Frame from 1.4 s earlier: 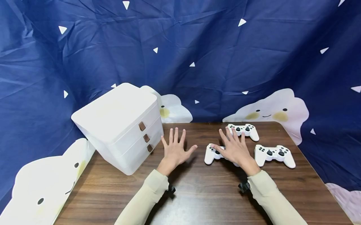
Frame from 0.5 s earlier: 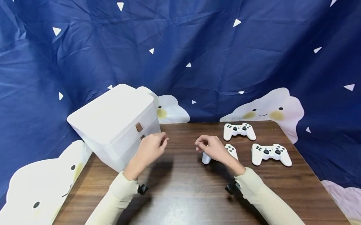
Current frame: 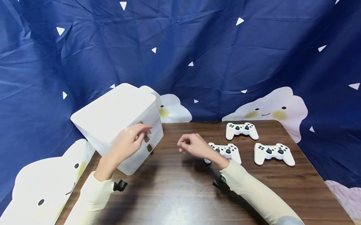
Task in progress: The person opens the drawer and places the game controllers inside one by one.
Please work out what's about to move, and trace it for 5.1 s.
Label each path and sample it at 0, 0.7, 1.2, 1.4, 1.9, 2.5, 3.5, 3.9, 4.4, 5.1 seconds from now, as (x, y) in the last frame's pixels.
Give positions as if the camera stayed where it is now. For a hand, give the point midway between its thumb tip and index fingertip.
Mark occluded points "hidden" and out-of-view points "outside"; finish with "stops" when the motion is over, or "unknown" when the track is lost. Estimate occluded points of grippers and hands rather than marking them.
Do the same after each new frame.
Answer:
white drawer with brown tab: (142, 122) (142, 122) (142, 122) (142, 122) (141, 125) (141, 125) (156, 132) (161, 136) (168, 136) (168, 139)
left hand: (152, 129) (139, 121) stops
right hand: (182, 145) (163, 137) (153, 129) (150, 129) (148, 124) (148, 130) (165, 136) (170, 140) (179, 142) (178, 145)

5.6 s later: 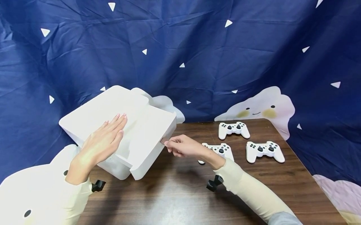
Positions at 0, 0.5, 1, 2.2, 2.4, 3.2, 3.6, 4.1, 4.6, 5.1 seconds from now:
white game controller: (216, 150) (216, 150) (216, 150) (216, 151) (215, 151) (218, 144) (220, 130) (219, 116) (213, 105) (194, 101)
right hand: (173, 149) (211, 144) (227, 144) (224, 150) (224, 150) (227, 142) (230, 129) (229, 114) (222, 103) (204, 97)

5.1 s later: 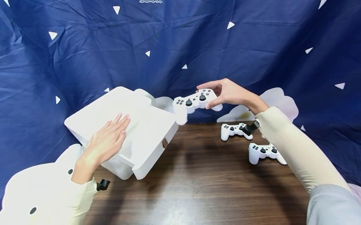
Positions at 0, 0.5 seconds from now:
white game controller: (196, 101) (174, 104)
right hand: (206, 98) (184, 99)

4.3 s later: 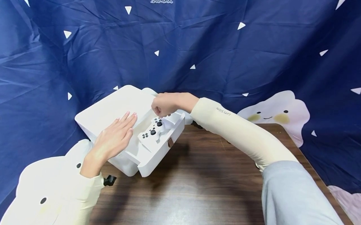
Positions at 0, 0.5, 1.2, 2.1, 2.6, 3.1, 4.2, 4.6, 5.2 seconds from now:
white drawer with brown tab: (169, 142) (169, 142) (169, 142) (168, 142) (165, 140) (153, 132) (143, 127) stops
right hand: (166, 116) (176, 117) (187, 135) (176, 147) (171, 144) (159, 136) (150, 130) (159, 137) (154, 142)

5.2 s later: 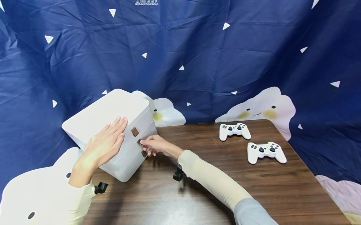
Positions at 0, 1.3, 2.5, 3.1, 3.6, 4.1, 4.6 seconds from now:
white drawer with brown tab: (140, 143) (147, 147) (163, 156) stops
right hand: (147, 145) (154, 149) (173, 159) (178, 158) (212, 151) (249, 142) (273, 140)

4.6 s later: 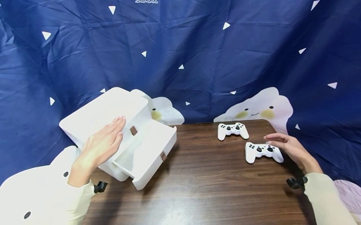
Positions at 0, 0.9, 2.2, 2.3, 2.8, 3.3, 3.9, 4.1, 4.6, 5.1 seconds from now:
white game controller: (263, 150) (263, 150) (258, 149) (258, 148) (255, 142) (247, 135) (234, 128) (229, 126) (215, 124) (198, 125)
right hand: (270, 140) (272, 149) (269, 148) (269, 148) (266, 141) (258, 135) (244, 126) (240, 124) (225, 121) (208, 121)

